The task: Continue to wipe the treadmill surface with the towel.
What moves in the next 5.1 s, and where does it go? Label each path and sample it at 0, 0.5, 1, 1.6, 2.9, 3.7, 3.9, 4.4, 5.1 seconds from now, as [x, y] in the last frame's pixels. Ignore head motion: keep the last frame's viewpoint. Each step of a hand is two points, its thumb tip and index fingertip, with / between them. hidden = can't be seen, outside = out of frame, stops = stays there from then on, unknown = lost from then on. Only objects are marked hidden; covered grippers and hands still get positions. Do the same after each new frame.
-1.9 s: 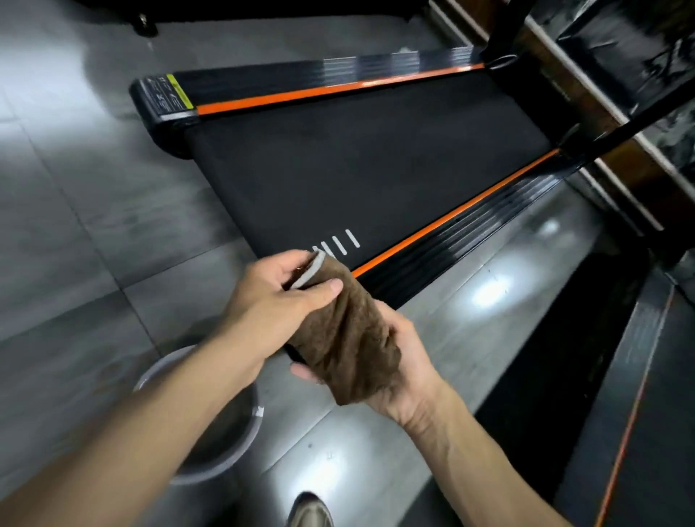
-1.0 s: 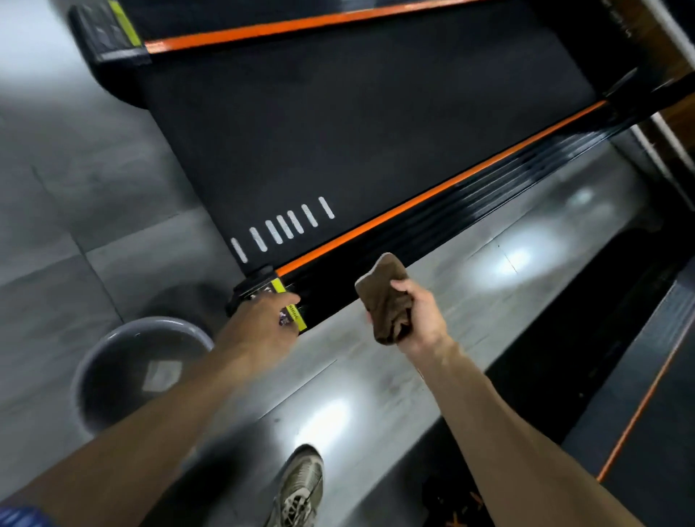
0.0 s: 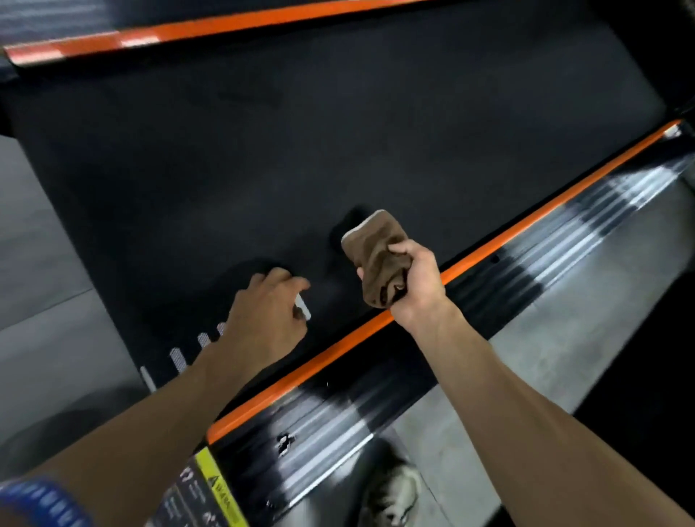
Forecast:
brown towel with white trim: [377, 256] [429, 176] [420, 186] [426, 180] [484, 128] [550, 87] stops
left hand: [300, 312]/[307, 281] [371, 238]/[357, 213] [389, 238]/[362, 195] [414, 144]/[393, 119] [487, 102]/[471, 90] [530, 130]/[509, 90] [528, 131]/[511, 88] [529, 132]/[511, 89] [552, 99]/[535, 74]
right hand: [391, 250]/[377, 243] [432, 206]/[428, 175] [418, 221]/[412, 188] [429, 210]/[415, 185] [472, 151]/[464, 140] [547, 105]/[541, 88] [547, 105]/[541, 89] [542, 109]/[543, 86] [551, 113]/[547, 90]

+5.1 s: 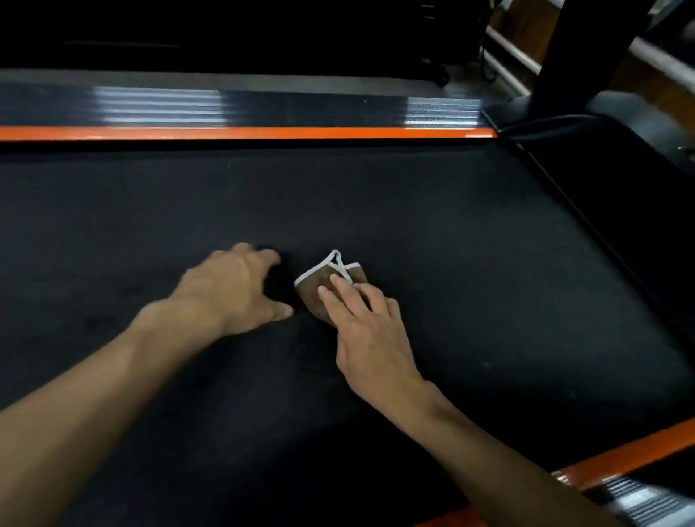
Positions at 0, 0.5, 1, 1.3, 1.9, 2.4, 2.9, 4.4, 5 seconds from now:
brown towel with white trim: [329, 286] [452, 234] [443, 270] [562, 223] [540, 207] [456, 211] [419, 188] [449, 190] [491, 215]
left hand: [299, 314]/[290, 260] [409, 285]/[391, 230] [427, 320]/[422, 248] [430, 321]/[424, 248] [429, 319]/[419, 245] [426, 311]/[418, 245] [416, 298]/[417, 244] stops
right hand: [342, 335]/[329, 291] [483, 261]/[475, 217] [472, 310]/[447, 273] [563, 256]/[551, 233] [540, 237]/[535, 219] [493, 234]/[470, 206] [441, 211]/[416, 185] [488, 218]/[467, 190] [525, 243]/[504, 215]

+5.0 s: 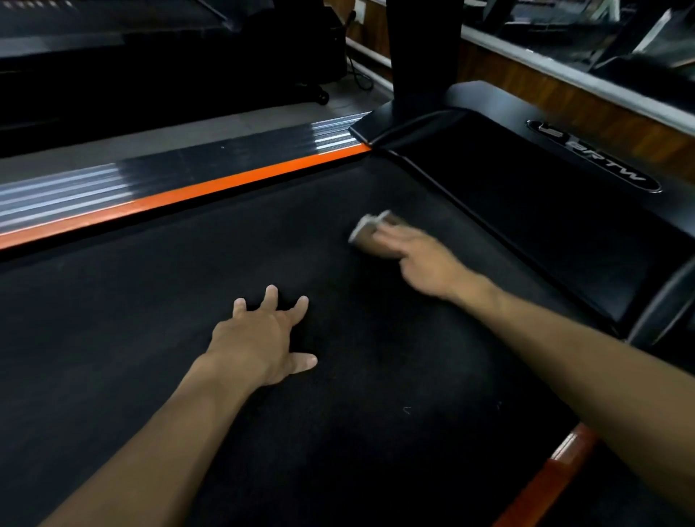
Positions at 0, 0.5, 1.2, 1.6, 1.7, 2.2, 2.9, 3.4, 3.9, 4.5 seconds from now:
brown towel with white trim: [377, 235] [382, 266] [421, 280] [411, 305] [414, 321] [421, 330] [450, 342] [487, 334] [521, 327] [477, 354]
right hand: [415, 255]/[390, 231] [421, 294]/[384, 267] [448, 296]/[437, 276] [428, 340]/[410, 312] [438, 354]/[414, 325] [441, 380]/[417, 343] [472, 384]/[443, 342] [493, 379]/[473, 336] [522, 372]/[503, 330] [504, 415]/[466, 363]

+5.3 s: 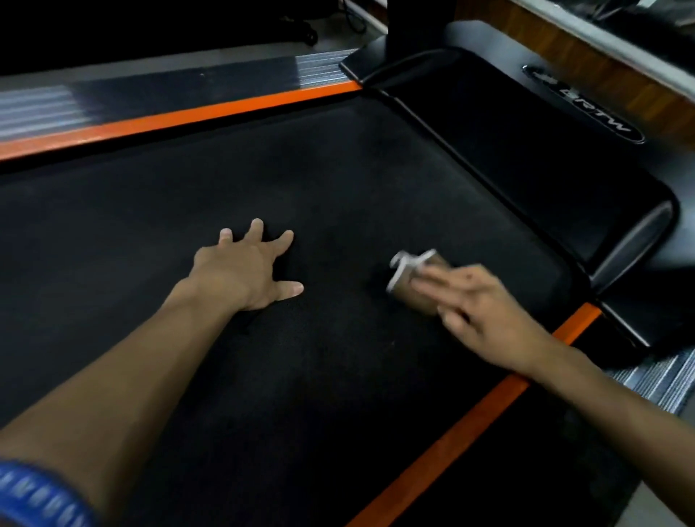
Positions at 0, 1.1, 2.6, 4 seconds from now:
brown towel with white trim: [417, 280] [323, 390] [305, 201] [162, 292]
left hand: [301, 286]/[291, 229] [246, 289]/[237, 255] [186, 344]/[170, 259] [183, 348]/[131, 252]
right hand: [443, 315]/[413, 288] [372, 400]/[322, 383] [312, 226]/[302, 198] [196, 321]/[158, 305]

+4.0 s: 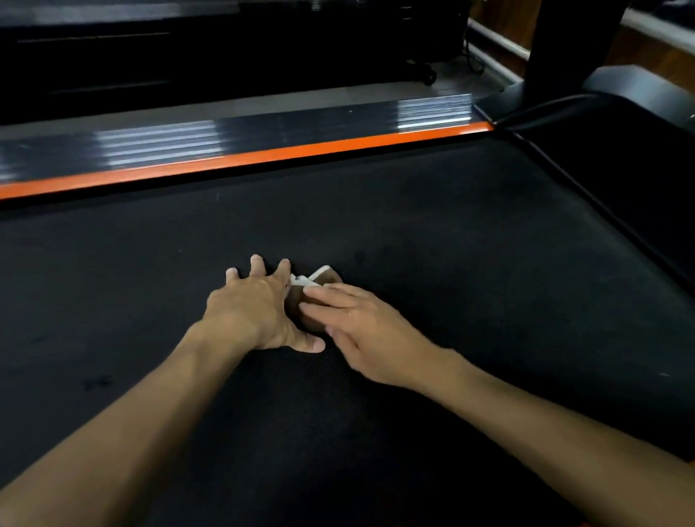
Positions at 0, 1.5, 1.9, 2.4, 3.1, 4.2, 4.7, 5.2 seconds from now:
brown towel with white trim: [313, 297] [376, 231] [320, 290] [352, 233] [340, 177] [334, 171] [359, 166] [345, 201]
right hand: [335, 328]/[308, 307] [409, 241]/[390, 228] [357, 308]/[328, 290] [374, 267]/[357, 253] [346, 210]/[329, 188] [334, 193]/[329, 173] [364, 190]/[358, 166] [372, 218]/[351, 198]

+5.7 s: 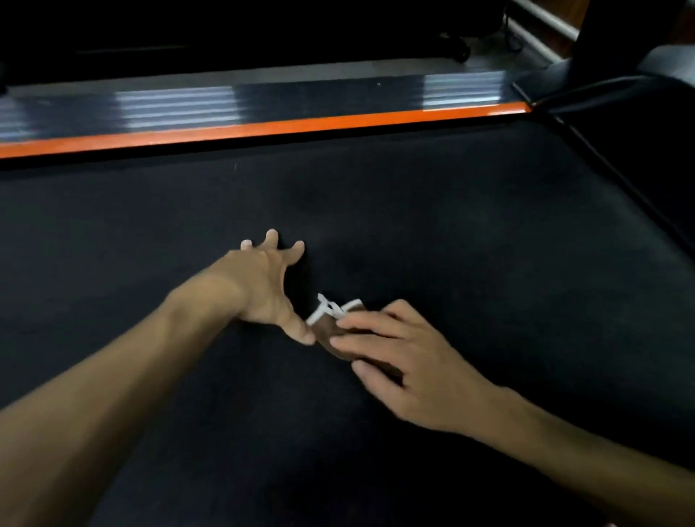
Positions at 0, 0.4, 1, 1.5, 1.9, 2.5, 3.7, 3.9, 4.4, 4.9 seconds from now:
brown towel with white trim: [338, 327] [422, 245] [472, 285] [325, 335] [214, 385] [193, 327] [139, 238] [230, 168] [160, 193] [198, 212]
left hand: [307, 338]/[302, 240] [291, 336]/[300, 243] [291, 337]/[299, 243] [229, 313]/[216, 255] [199, 323]/[185, 270] [174, 332]/[159, 272] [180, 350]/[150, 263] stops
right hand: [367, 354]/[341, 335] [408, 268]/[425, 239] [467, 313]/[474, 275] [352, 351]/[341, 309] [241, 414]/[219, 373] [221, 349]/[203, 309] [164, 253]/[147, 219] [250, 179]/[245, 154] [190, 197]/[174, 174] [217, 230]/[205, 198]

